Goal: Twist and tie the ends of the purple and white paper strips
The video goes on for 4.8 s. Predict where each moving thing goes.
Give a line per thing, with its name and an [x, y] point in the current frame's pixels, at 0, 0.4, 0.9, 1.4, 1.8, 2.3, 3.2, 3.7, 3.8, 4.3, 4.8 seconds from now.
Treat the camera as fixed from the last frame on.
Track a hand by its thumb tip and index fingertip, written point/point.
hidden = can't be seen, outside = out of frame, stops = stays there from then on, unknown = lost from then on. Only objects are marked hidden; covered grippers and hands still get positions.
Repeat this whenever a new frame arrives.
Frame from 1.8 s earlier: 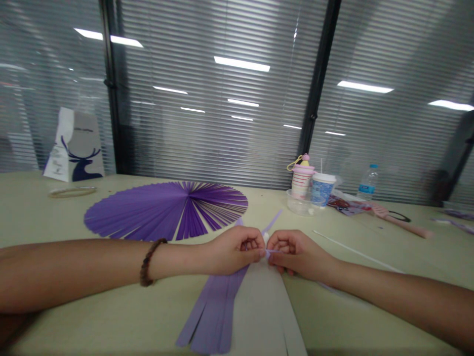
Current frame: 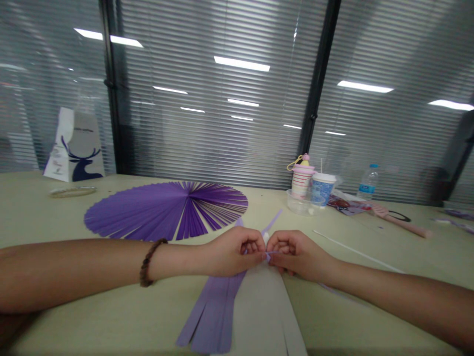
thin light purple paper strip: [326, 288] [327, 288] [329, 289] [329, 289] [330, 290] [330, 291] [330, 291] [331, 291] [331, 292] [333, 293] [335, 292]

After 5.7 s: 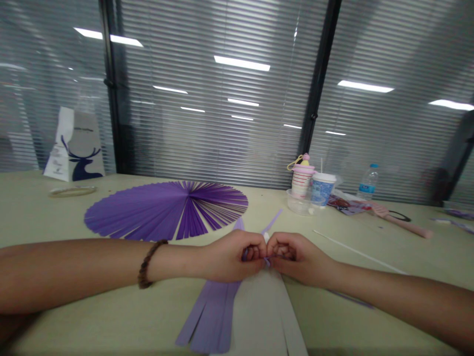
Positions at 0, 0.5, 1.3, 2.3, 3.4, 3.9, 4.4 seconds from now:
thin light purple paper strip: [335, 293] [333, 292] [331, 290] [333, 292] [333, 292] [324, 291] [315, 283]
left hand: [263, 265]/[262, 265] [263, 266]/[263, 265] [263, 266]/[263, 266] [262, 267]/[262, 266] [264, 264]/[263, 266] [265, 256]/[260, 258] [266, 245]/[260, 248]
right hand: [269, 263]/[271, 260] [268, 265]/[271, 260] [269, 266]/[272, 260] [269, 265]/[271, 260] [269, 266]/[271, 260] [270, 259]/[271, 256] [271, 244]/[271, 248]

